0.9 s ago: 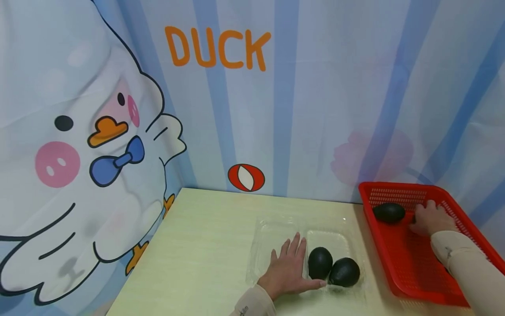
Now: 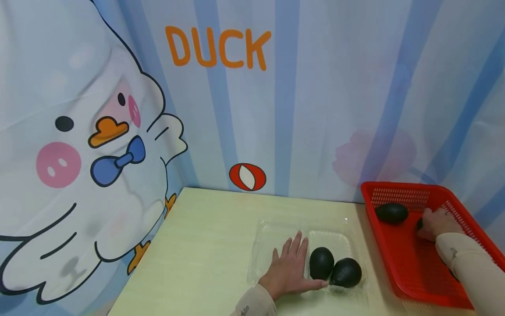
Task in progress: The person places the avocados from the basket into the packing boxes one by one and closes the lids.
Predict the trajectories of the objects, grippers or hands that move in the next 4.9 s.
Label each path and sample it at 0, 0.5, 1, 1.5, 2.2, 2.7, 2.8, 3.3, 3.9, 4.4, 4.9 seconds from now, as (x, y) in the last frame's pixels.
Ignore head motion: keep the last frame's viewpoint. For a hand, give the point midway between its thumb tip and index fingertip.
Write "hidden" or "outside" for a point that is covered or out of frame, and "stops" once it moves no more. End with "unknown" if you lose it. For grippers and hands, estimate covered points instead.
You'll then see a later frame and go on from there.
dark green avocado: (426, 225) (421, 226) (420, 227) (418, 214) (393, 207) (366, 210) (362, 212) (350, 220) (342, 228) (338, 232) (339, 238)
right hand: (410, 223) (402, 221) (401, 220) (395, 208) (372, 201) (350, 205) (347, 207) (336, 214) (327, 221) (325, 225) (325, 231)

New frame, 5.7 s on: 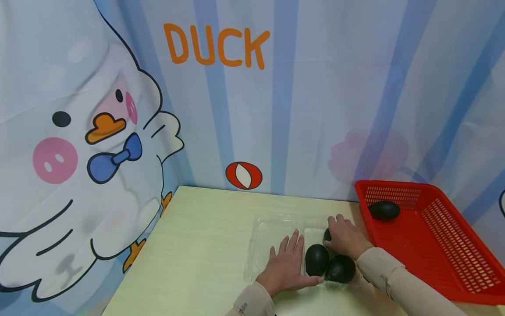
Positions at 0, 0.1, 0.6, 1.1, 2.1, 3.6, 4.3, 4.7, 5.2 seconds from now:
right hand: (322, 229) (322, 229) (323, 227) (323, 221) (332, 209) (360, 200) (363, 200) stops

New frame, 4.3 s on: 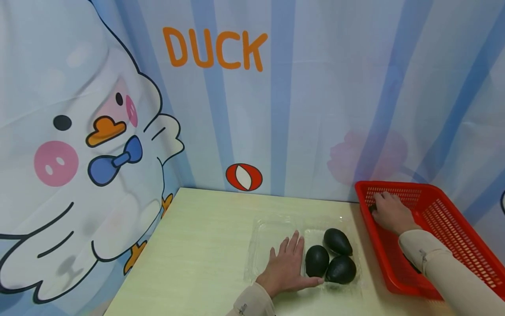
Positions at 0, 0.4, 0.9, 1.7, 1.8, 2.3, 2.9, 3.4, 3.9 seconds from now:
dark green avocado: (380, 210) (380, 210) (380, 209) (386, 213) (386, 213) (386, 215) (386, 218) stops
right hand: (363, 201) (363, 204) (365, 204) (369, 208) (369, 208) (370, 212) (369, 215) stops

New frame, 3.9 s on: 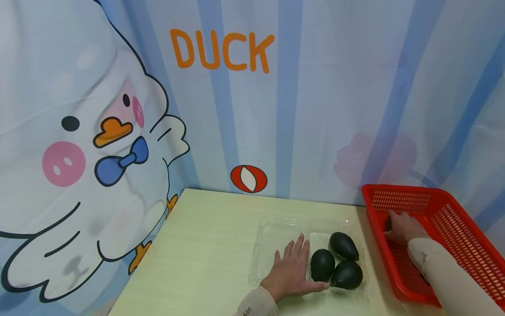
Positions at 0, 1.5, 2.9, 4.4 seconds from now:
dark green avocado: (395, 224) (391, 212) (367, 209) (325, 218)
right hand: (374, 222) (370, 208) (349, 204) (312, 211)

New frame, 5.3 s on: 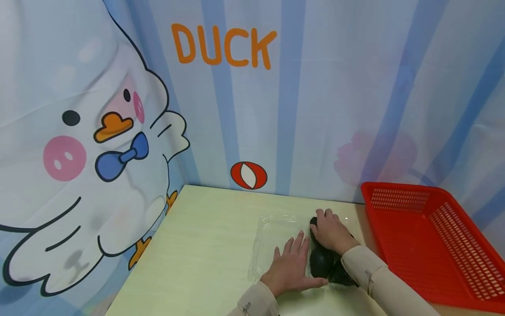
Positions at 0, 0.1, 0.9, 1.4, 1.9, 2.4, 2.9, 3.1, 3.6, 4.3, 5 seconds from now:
dark green avocado: (341, 246) (341, 246) (341, 246) (341, 246) (341, 246) (341, 246) (342, 252) (340, 257) (328, 264) (315, 272) (315, 272)
dark green avocado: (318, 228) (318, 228) (318, 231) (318, 231) (320, 232) (320, 232) (320, 232) (320, 233) (319, 237) (322, 248) (322, 248)
clear plastic clamshell box: (320, 255) (320, 255) (320, 255) (320, 255) (320, 255) (321, 256) (314, 252) (311, 250) (303, 247) stops
right hand: (310, 214) (310, 215) (311, 212) (315, 208) (322, 212) (325, 215) (327, 219) (327, 222) (331, 235) (332, 249) (334, 255)

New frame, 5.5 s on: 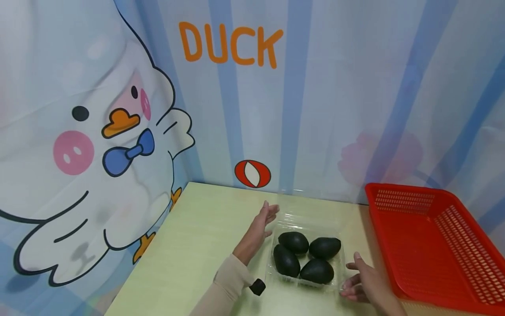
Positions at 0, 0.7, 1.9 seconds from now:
left hand: (272, 201) (267, 227) unknown

